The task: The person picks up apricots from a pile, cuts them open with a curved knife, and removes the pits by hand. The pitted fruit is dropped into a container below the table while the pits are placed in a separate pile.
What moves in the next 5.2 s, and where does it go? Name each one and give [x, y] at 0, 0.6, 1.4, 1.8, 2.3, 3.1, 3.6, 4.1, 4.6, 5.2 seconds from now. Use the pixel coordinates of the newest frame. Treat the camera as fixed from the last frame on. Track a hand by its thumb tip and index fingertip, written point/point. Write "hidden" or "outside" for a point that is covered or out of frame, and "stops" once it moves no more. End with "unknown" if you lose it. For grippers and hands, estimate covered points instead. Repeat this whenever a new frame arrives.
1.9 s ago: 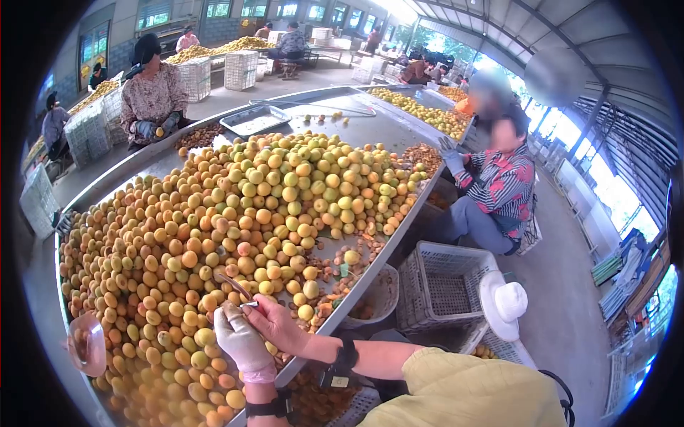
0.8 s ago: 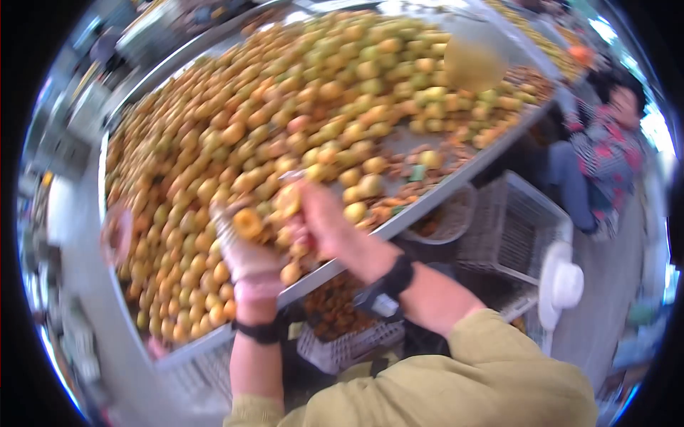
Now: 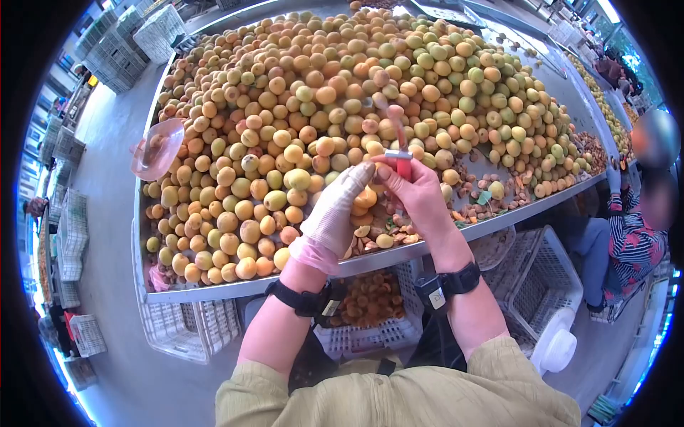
curved knife with red handle: [399, 156] [478, 142] [479, 161] [476, 158] [472, 152] [423, 147] [414, 157] [443, 153] [458, 149] [469, 147]
stack of apricot halves: [363, 195] [376, 199] [399, 218] [400, 221] [401, 218] [375, 202] [364, 193] [394, 219] [416, 241] [431, 275]
left hand: [359, 168]/[377, 172] [373, 171]/[388, 171] [396, 190]/[407, 193] [402, 193]/[408, 193] [398, 191]/[408, 201] [369, 173]/[381, 173] [352, 161]/[371, 159] [391, 185]/[410, 197] [418, 207]/[430, 223] [445, 267]/[440, 267]
right hand: [382, 169]/[375, 162] [465, 135]/[456, 152] [471, 144]/[448, 171] [464, 145]/[444, 170] [471, 140]/[450, 167] [407, 156]/[405, 167] [404, 169]/[400, 173] [425, 158]/[420, 164] [442, 151]/[439, 164] [455, 149]/[452, 159]

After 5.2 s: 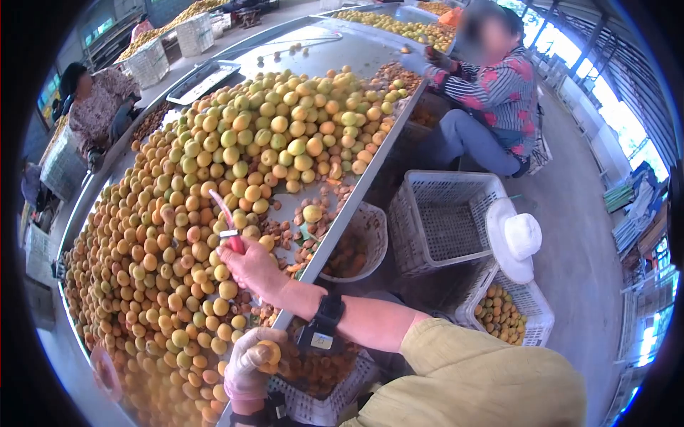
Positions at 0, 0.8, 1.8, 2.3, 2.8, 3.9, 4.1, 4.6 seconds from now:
curved knife with red handle: [229, 234] [239, 215] [223, 253] [202, 290] [211, 309] [215, 311] [209, 316] [211, 318]
stack of apricot halves: [268, 357] [316, 369] hidden hidden hidden hidden hidden hidden
yellow-orange apricot: hidden hidden [224, 273] [184, 320] [172, 327] [177, 321] stops
left hand: [262, 351]/[283, 338] [317, 378]/[322, 366] [231, 331]/[236, 318] [186, 324]/[179, 305] [180, 327]/[166, 313] [175, 325]/[175, 305] stops
right hand: [219, 248]/[224, 255] [227, 235]/[231, 236] [232, 281]/[225, 263] [204, 314]/[201, 297] [205, 327]/[221, 312] [208, 327]/[226, 321] [202, 330]/[216, 322] [209, 329]/[216, 321]

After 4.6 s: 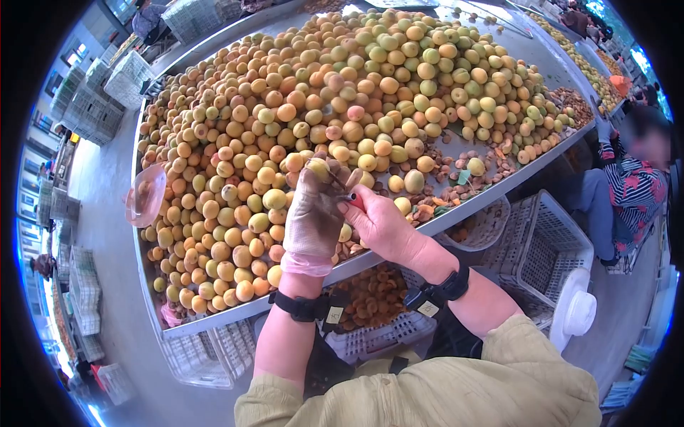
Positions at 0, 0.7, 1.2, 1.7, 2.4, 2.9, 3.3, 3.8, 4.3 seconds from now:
curved knife with red handle: [349, 196] [359, 197] [353, 199] [340, 204] [346, 195] [370, 172] [368, 170] [371, 161] [358, 190]
yellow-orange apricot: [317, 171] [334, 181] [326, 186] [320, 186] [289, 182] [361, 195] [355, 192] [338, 177] [313, 183]
left hand: [308, 175]/[322, 159] [333, 179]/[337, 166] [320, 183]/[341, 171] [310, 183]/[332, 178] [274, 185]/[302, 173] [363, 189]/[364, 184] [361, 203]/[353, 184] [331, 180]/[334, 166] [299, 183]/[310, 174]
right hand: [343, 206]/[350, 203] [361, 212]/[368, 204] [354, 214]/[364, 204] [344, 219]/[356, 210] [342, 211]/[353, 209] [367, 174]/[365, 185] [367, 173]/[358, 183] [364, 165]/[357, 178] [337, 201]/[351, 190]

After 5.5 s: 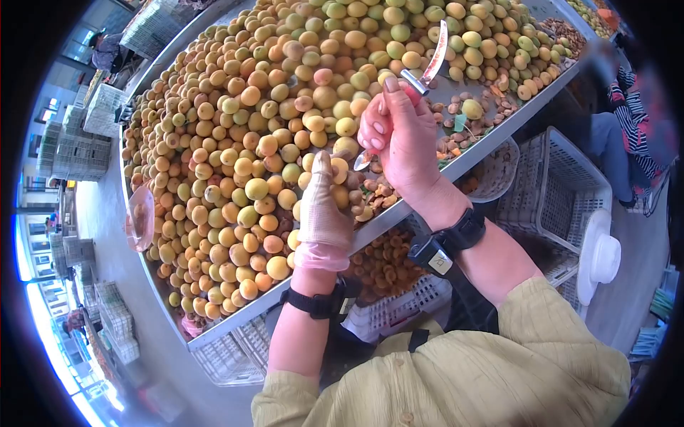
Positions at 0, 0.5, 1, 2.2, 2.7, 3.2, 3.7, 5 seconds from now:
curved knife with red handle: [414, 82] [366, 126] [383, 117] [366, 101] [365, 106] [363, 105] [361, 108] [376, 95]
yellow-orange apricot: [337, 177] [337, 185] [354, 180] [344, 178] [342, 181] [344, 180] hidden hidden
left hand: [320, 155]/[343, 158] [305, 158]/[341, 159] [369, 179]/[356, 158] [320, 162]/[352, 175] [321, 161]/[354, 176] [322, 158]/[354, 173] [324, 161]/[358, 171] [331, 163]/[355, 156]
right hand: [392, 80]/[386, 112] [336, 128]/[344, 142] [354, 117]/[360, 139] [344, 107]/[347, 121] [343, 111]/[348, 127] [345, 110]/[348, 129] [344, 111]/[342, 130] [357, 98]/[362, 121]

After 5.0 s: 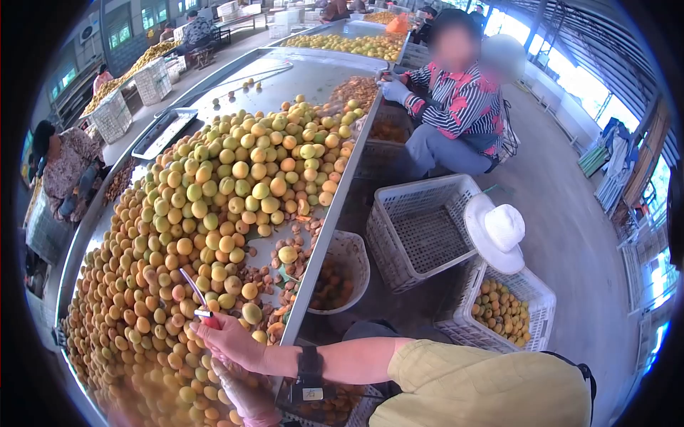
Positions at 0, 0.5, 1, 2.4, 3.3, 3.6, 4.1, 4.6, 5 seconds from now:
curved knife with red handle: [203, 314] [202, 317] [203, 312] [204, 298] [208, 314] [207, 322] [212, 385] [213, 303] [211, 307]
left hand: [212, 364]/[228, 347] [222, 365]/[224, 350] [206, 367]/[231, 359] [209, 364]/[230, 357] [198, 370]/[213, 355] [205, 364]/[222, 354] [230, 352]/[236, 343] [215, 362]/[232, 362] [208, 362]/[231, 357]
right hand: [194, 323]/[206, 335] [193, 326]/[203, 336] [193, 324]/[201, 332] [194, 305]/[208, 320] [194, 313]/[215, 335] [190, 323]/[212, 342] [193, 387]/[207, 381] [201, 302]/[216, 329] [193, 311]/[212, 332]

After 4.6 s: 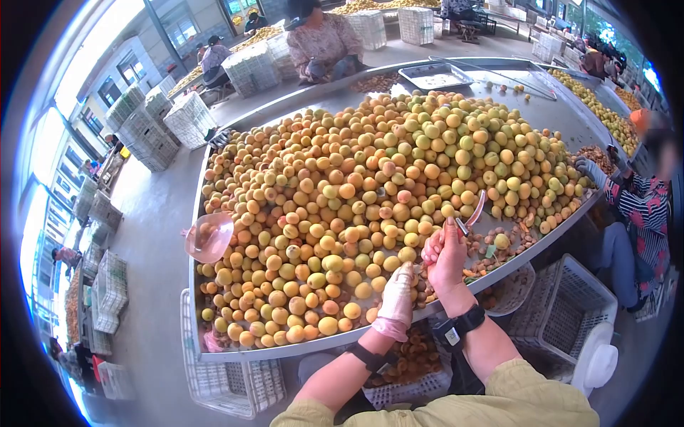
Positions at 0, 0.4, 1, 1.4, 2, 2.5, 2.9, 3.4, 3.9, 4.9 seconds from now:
curved knife with red handle: [462, 226] [465, 227] [450, 236] [456, 230] [458, 236] [462, 231] [404, 254] [401, 257] [393, 265] [416, 242]
yellow-orange apricot: [414, 280] [413, 277] [414, 278] [415, 278] [424, 282] [420, 283] [395, 277] [395, 271] [393, 279] [394, 271]
left hand: [406, 263]/[415, 274] [402, 259]/[420, 270] [406, 262]/[417, 272] [407, 264]/[416, 276] [422, 269]/[427, 274] [419, 264]/[426, 272] [371, 249]/[406, 275] [378, 250]/[405, 265] [380, 251]/[402, 266] [381, 248]/[404, 247]
right hand: [453, 218]/[444, 244] [450, 219]/[446, 243] [435, 229]/[433, 248] [443, 224]/[438, 243] [453, 226]/[446, 247] [453, 223]/[446, 243] [399, 264]/[395, 253] [397, 273]/[402, 262] [393, 274]/[394, 261] [412, 245]/[409, 252]

